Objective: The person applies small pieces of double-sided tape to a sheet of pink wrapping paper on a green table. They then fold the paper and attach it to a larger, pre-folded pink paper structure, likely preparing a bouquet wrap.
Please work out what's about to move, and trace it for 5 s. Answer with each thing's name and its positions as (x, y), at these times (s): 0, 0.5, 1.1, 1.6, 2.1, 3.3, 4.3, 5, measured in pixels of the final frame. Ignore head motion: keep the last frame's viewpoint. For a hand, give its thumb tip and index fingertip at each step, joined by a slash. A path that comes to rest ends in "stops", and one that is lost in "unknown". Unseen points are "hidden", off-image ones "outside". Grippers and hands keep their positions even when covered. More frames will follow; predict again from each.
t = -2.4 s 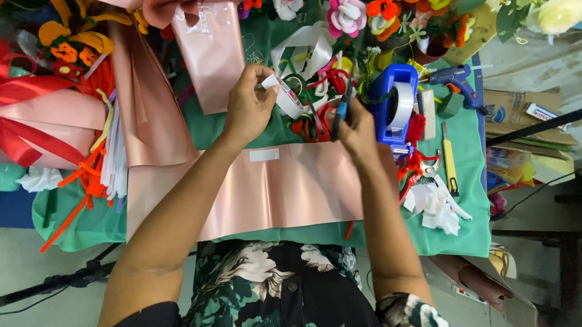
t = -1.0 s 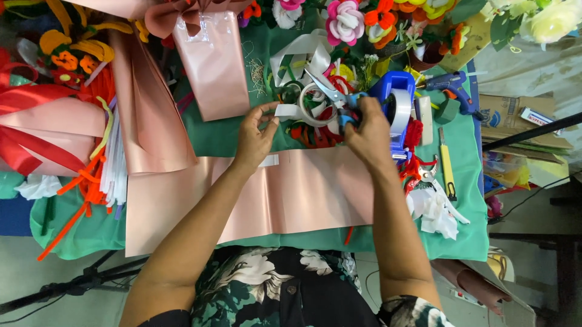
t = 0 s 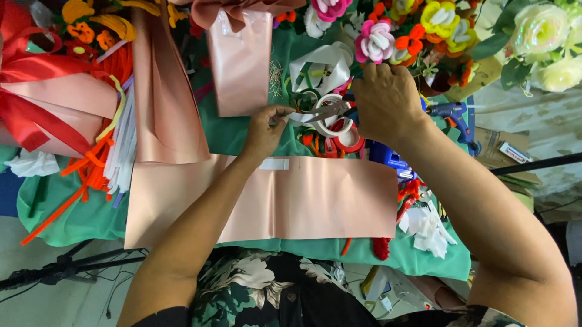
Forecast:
blue-handled scissors: (338, 108) (334, 107) (332, 107) (334, 108) (337, 96) (347, 83) (347, 113) (347, 113)
white double-sided tape roll: (332, 115) (332, 116) (332, 116) (331, 115) (327, 107) (318, 107) stops
small white tape piece: hidden hidden hidden hidden (289, 103) hidden (278, 169) (293, 204)
left hand: (286, 117)/(294, 112) (287, 116)/(295, 109) (287, 116)/(295, 109) (287, 114)/(296, 109) (280, 110)/(286, 99) (326, 144)/(328, 112) (265, 186)/(266, 161) (269, 220)/(279, 192)
right hand: (361, 113)/(367, 100) (367, 110)/(358, 92) (365, 105)/(358, 93) (364, 110)/(362, 104) (368, 113)/(369, 94) (354, 105)/(370, 100) (310, 147)/(307, 140) (308, 204)/(310, 205)

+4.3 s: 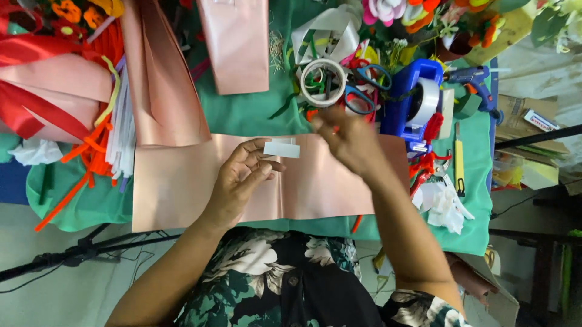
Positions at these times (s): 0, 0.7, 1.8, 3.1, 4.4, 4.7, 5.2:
small white tape piece: (282, 149) (296, 190) (283, 196) (281, 206) stops
left hand: (269, 167)/(269, 141) (273, 202)/(283, 173) (271, 205)/(275, 178) (267, 204)/(277, 183) (265, 204)/(278, 183) (265, 203)/(279, 184) (274, 199)/(276, 183)
right hand: (315, 123)/(313, 117) (314, 184)/(316, 186) (294, 192)/(296, 194) (293, 204)/(296, 205) stops

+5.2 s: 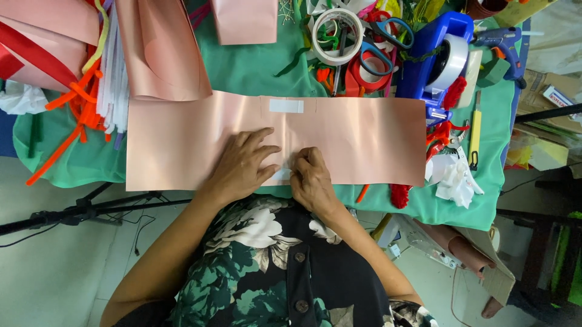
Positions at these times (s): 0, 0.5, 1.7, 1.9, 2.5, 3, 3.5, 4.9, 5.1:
blue-handled scissors: (373, 40) (373, 40) (373, 40) (373, 40) (373, 40) (373, 40) (373, 40) (397, 17) (368, 26)
white double-sided tape roll: (336, 36) (336, 36) (336, 36) (336, 33) (349, 28) (340, 31) (338, 28) (314, 45) (314, 45)
left hand: (276, 166)/(279, 151) (277, 172)/(278, 145) (282, 174)/(292, 174) (279, 177)/(291, 172) (301, 33)/(306, 6) (306, 16)/(305, 11) (283, 23)/(282, 18) (262, 55)/(271, 44) (262, 55)/(270, 47)
right hand: (296, 173)/(297, 174) (295, 176)/(300, 173) (340, 88)/(348, 83) (328, 72)/(334, 57) (350, 55)/(354, 51) (337, 55)/(345, 49) (322, 50)/(332, 42) (419, 49)/(447, 15) (392, 49)/(412, 1)

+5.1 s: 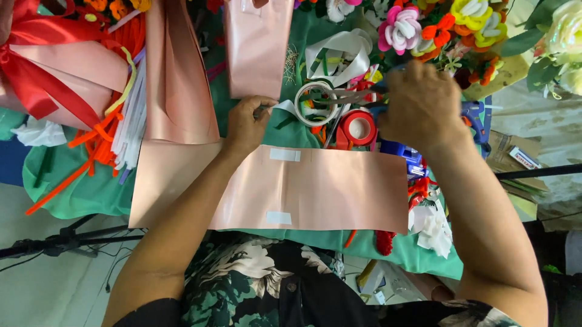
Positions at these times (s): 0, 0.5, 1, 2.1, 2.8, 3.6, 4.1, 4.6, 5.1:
blue-handled scissors: (359, 96) (315, 93) (311, 91) (318, 89) (310, 92) (310, 97) (316, 99) (329, 92) (345, 87)
white double-sided tape roll: (316, 103) (316, 103) (316, 103) (316, 103) (316, 103) (316, 103) (316, 103) (322, 114) (326, 109)
left hand: (268, 109)/(276, 104) (267, 111)/(274, 105) (267, 110)/(274, 106) (267, 108)/(273, 105) (266, 108)/(273, 107) (265, 110)/(272, 105) (294, 138)/(294, 127) (328, 147)/(326, 135) (326, 126)/(327, 116)
right hand: (379, 117)/(395, 82) (343, 97)/(340, 74) (336, 88)/(333, 71) (336, 101)/(336, 62) (333, 91)/(325, 69) (341, 94)/(338, 82) (342, 107)/(341, 81) (350, 105)/(351, 71) (355, 104)/(371, 84)

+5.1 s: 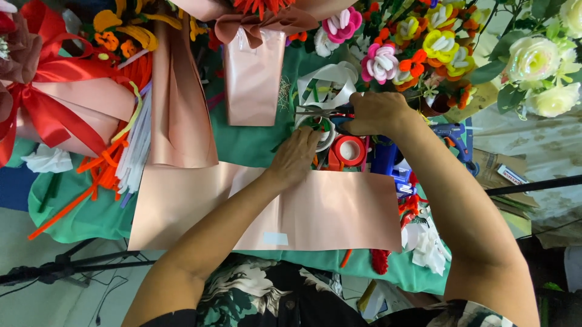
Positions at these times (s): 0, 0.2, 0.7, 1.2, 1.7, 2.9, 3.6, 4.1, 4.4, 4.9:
blue-handled scissors: (333, 112) (332, 112) (346, 105) (343, 110) stops
small white tape piece: hidden hidden hidden (293, 144) (291, 183) (275, 200) (270, 201) stops
left hand: (317, 147)/(318, 138) (318, 142)/(319, 132) (313, 145)/(312, 118) (279, 168)/(281, 140) (265, 203)/(275, 171) (263, 254)/(275, 233) (260, 252)/(270, 229) (261, 252)/(271, 228) (262, 251)/(271, 228) (271, 235)/(270, 209)
right hand: (342, 126)/(356, 109) (340, 126)/(354, 114) (346, 120)/(361, 109) (313, 142)/(312, 138) (305, 186)/(308, 185) (287, 200)/(286, 204) (284, 203)/(283, 199) stops

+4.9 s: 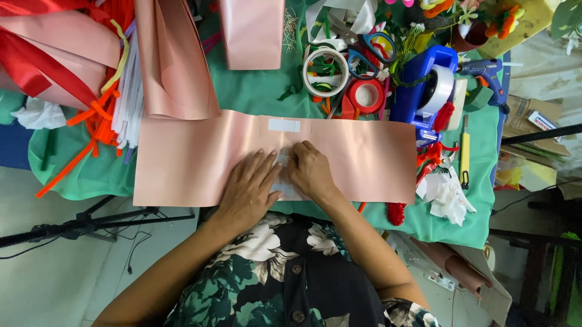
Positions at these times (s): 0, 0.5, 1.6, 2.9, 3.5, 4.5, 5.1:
left hand: (284, 191)/(282, 165) (288, 196)/(281, 162) (283, 193)/(282, 155) (291, 170)/(279, 136) (291, 160)/(280, 127) stops
right hand: (295, 161)/(294, 159) (295, 162)/(296, 159) (284, 186)/(290, 155) (300, 178)/(306, 151) (310, 127)/(306, 113) (323, 126)/(327, 107) (354, 143)/(356, 124)

